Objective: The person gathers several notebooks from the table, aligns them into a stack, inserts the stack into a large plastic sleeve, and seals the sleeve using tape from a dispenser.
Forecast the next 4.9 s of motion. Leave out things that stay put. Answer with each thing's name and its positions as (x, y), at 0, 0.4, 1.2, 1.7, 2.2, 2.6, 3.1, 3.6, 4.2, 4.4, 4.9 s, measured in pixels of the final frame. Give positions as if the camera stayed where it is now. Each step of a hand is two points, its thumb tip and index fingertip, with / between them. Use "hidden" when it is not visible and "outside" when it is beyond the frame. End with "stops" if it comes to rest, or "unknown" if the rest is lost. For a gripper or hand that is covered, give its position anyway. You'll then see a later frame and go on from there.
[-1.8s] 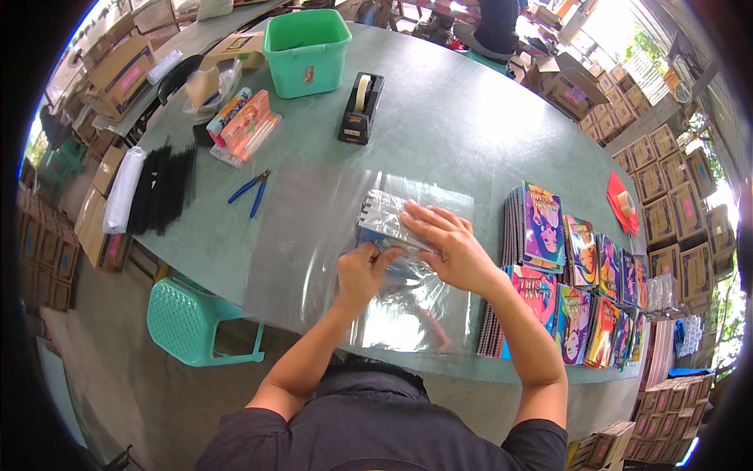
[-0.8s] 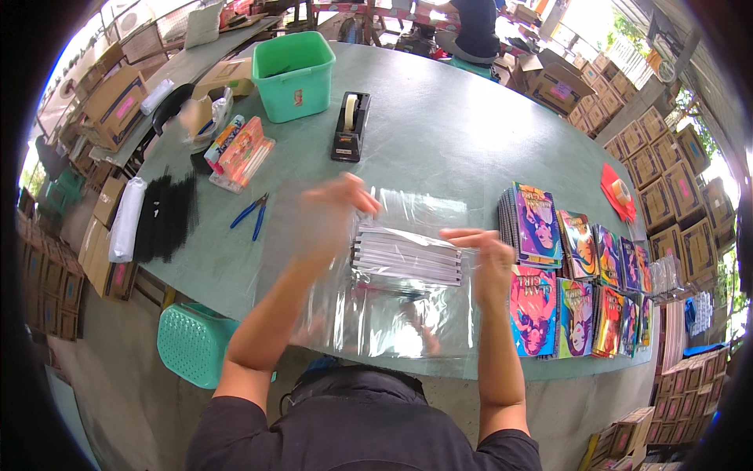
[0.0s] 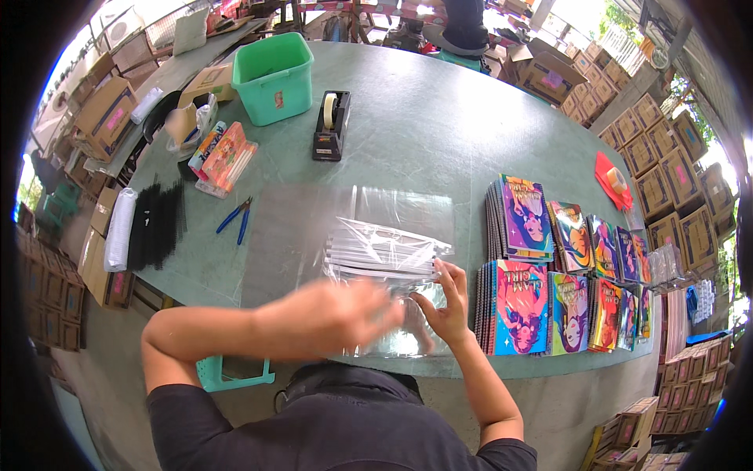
plastic-wrapped notebook bundle: (386, 253) (385, 259) (390, 248) (383, 255) (379, 242) (384, 242) (385, 253) (385, 235) (386, 232) (388, 230) (384, 243)
left hand: (360, 327)/(391, 313) (381, 257)/(399, 224) (380, 249)/(372, 245) (362, 227)/(366, 203) (361, 297)/(357, 236) (371, 252)/(358, 200) (365, 262)/(373, 233) (354, 299)/(361, 287) (370, 269)/(365, 226) (375, 244)/(372, 200) (365, 248)/(380, 232)
right hand: (414, 297)/(431, 262) (423, 292)/(424, 265) (411, 288)/(386, 264) (403, 296)/(386, 271) (398, 278)/(390, 257) (388, 252)/(407, 225) (404, 251)/(395, 236) (391, 260)/(388, 226) (401, 268)/(417, 238) (396, 254)/(424, 205) (403, 246)/(398, 233)

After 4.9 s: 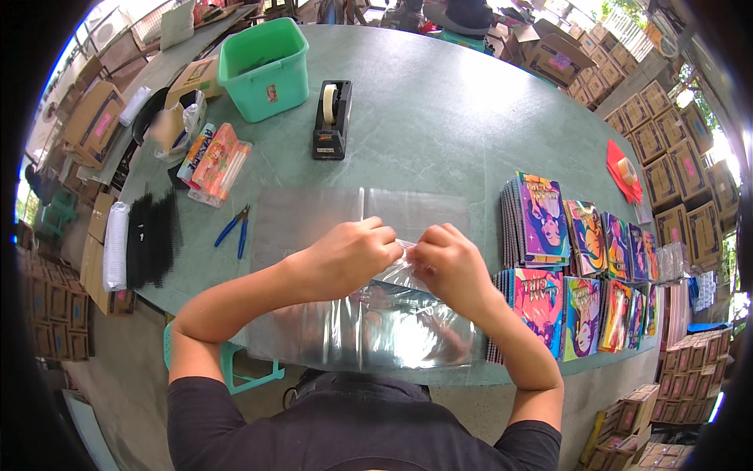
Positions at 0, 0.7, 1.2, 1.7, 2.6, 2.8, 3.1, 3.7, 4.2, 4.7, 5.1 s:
plastic-wrapped notebook bundle: (400, 266) (404, 271) (406, 269) (397, 273) (400, 275) (401, 273) (392, 281) (386, 277) (387, 278) (391, 272) (390, 273)
left hand: (380, 273)/(394, 254) (367, 306)/(396, 268) (391, 258)/(403, 256) (344, 294)/(365, 279) (385, 269)/(386, 240) (384, 281)/(399, 252) (376, 310)/(392, 297) (314, 140)/(310, 128) (315, 153)/(310, 163) (393, 296)/(395, 303) (353, 306)/(346, 302)
right hand: (420, 267)/(414, 254) (435, 308)/(432, 278) (425, 305)/(410, 278) (409, 314)/(398, 289) (414, 276)/(421, 240) (422, 269)/(414, 246) (423, 302)/(420, 270) (416, 312)/(391, 272) (413, 309)/(392, 272) (413, 297)/(392, 260) (399, 296)/(404, 241)

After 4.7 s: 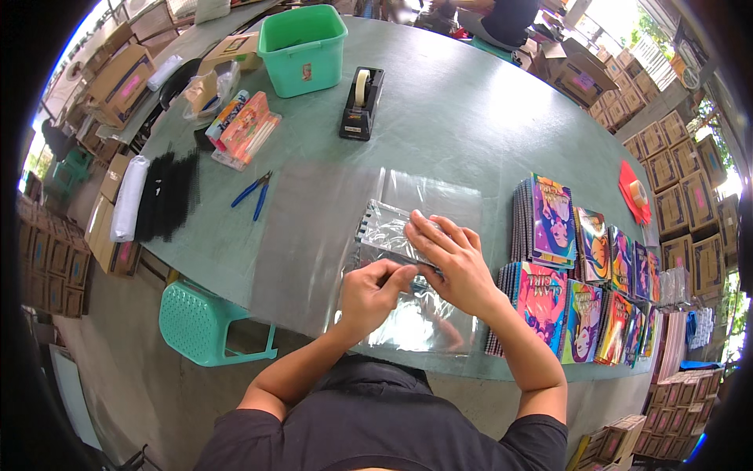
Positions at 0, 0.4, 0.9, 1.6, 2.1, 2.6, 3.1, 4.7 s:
plastic-wrapped notebook bundle: (406, 241) (406, 241) (401, 239) (404, 236) (403, 263) (401, 277) (384, 281) (679, 275)
left hand: (406, 264)/(406, 274) (362, 276)/(356, 272) (359, 103)/(349, 113) (383, 237)/(380, 259) (380, 264)/(382, 273) (387, 237)/(386, 253) (333, 267)/(336, 270) (614, 302)/(622, 284)
right hand: (424, 270)/(409, 228) (411, 266)/(423, 212) (402, 273)/(415, 224) (414, 217)/(417, 208) (408, 253)/(409, 206) (410, 263)/(404, 208) (390, 250)/(411, 233) (687, 292)/(692, 287)

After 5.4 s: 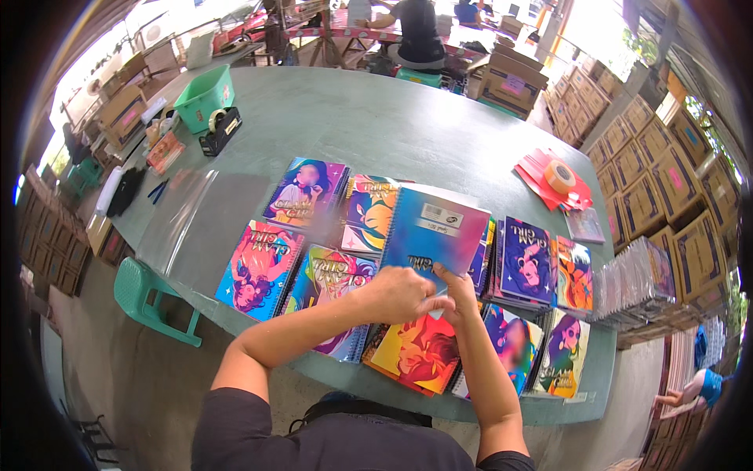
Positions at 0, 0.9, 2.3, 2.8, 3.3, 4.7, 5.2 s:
stack of blue and pink spiral notebooks: (433, 239) (418, 317) (410, 330) (417, 331) (525, 358) (558, 391) (554, 395)
left hand: (423, 286)/(416, 279) (351, 308)/(351, 280) (228, 261)/(231, 253) (431, 239)/(418, 198) (482, 234)/(480, 211) (528, 269)/(533, 242) (570, 362)/(583, 339)
right hand: (442, 261)/(436, 259) (445, 336)/(439, 322) (428, 338)/(436, 321) (440, 340)/(447, 324) (543, 362)/(537, 352) (576, 406)/(572, 390) (589, 398)/(580, 388)

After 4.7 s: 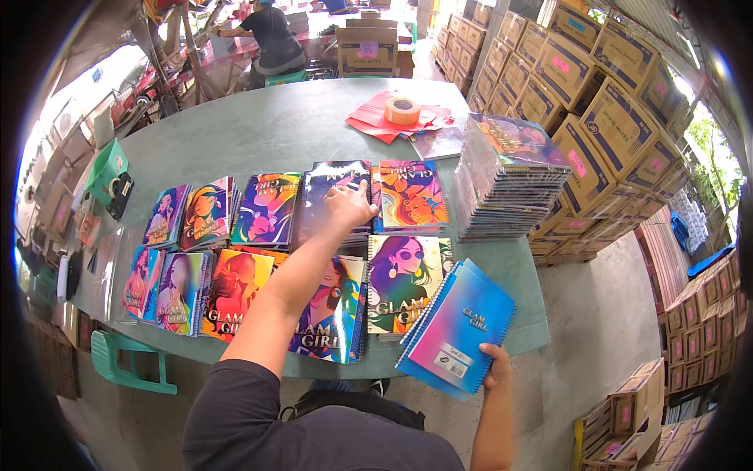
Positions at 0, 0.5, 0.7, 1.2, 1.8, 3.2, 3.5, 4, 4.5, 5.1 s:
stack of blue and pink spiral notebooks: (459, 330) (456, 336) (458, 334) (454, 328) (453, 340) (472, 327) (453, 330) (433, 346) (244, 367) (111, 382)
left hand: (365, 207)/(364, 179) (421, 290)/(425, 257) (316, 307)/(283, 271) (296, 236)/(283, 221) (410, 281)/(407, 262) (415, 344)/(440, 351) (407, 230)/(407, 213) (456, 292)/(428, 269) unknown
right hand: (484, 344)/(481, 324) (505, 330)/(490, 320) (490, 338)/(482, 319) (474, 334)/(475, 317) (500, 326)/(482, 317) (507, 330)/(483, 317) (483, 340)/(474, 323) (476, 349)/(473, 337) (276, 359)/(272, 350) (116, 348)/(123, 362)

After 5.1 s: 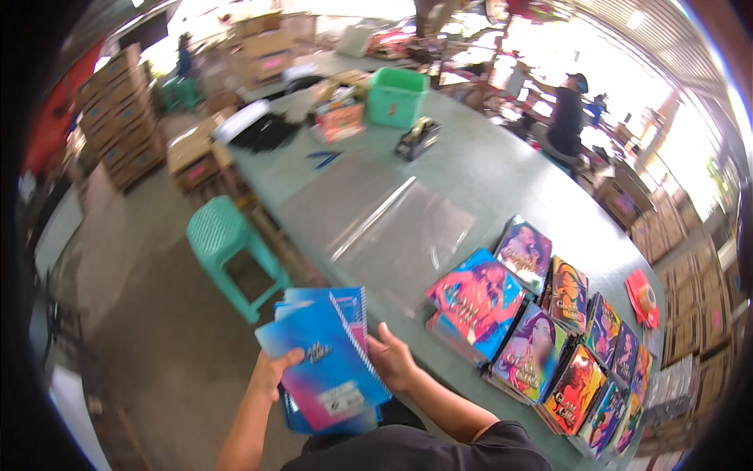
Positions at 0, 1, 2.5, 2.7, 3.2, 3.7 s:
stack of blue and pink spiral notebooks: (326, 363) (383, 179) (384, 196) stops
clear plastic sleeve: (376, 224) (376, 224) (376, 224) (373, 215) (372, 211) (376, 191)
left hand: (300, 352)/(294, 329) (363, 195)/(370, 164) (349, 217)/(357, 223) (349, 213)/(360, 217) (346, 198)/(349, 189) (388, 236)/(381, 238)
right hand: (375, 326)/(345, 336) (376, 201)/(413, 201) (437, 250)/(449, 255) (438, 265)/(451, 262) (408, 287)/(438, 286) (421, 262)/(410, 267)

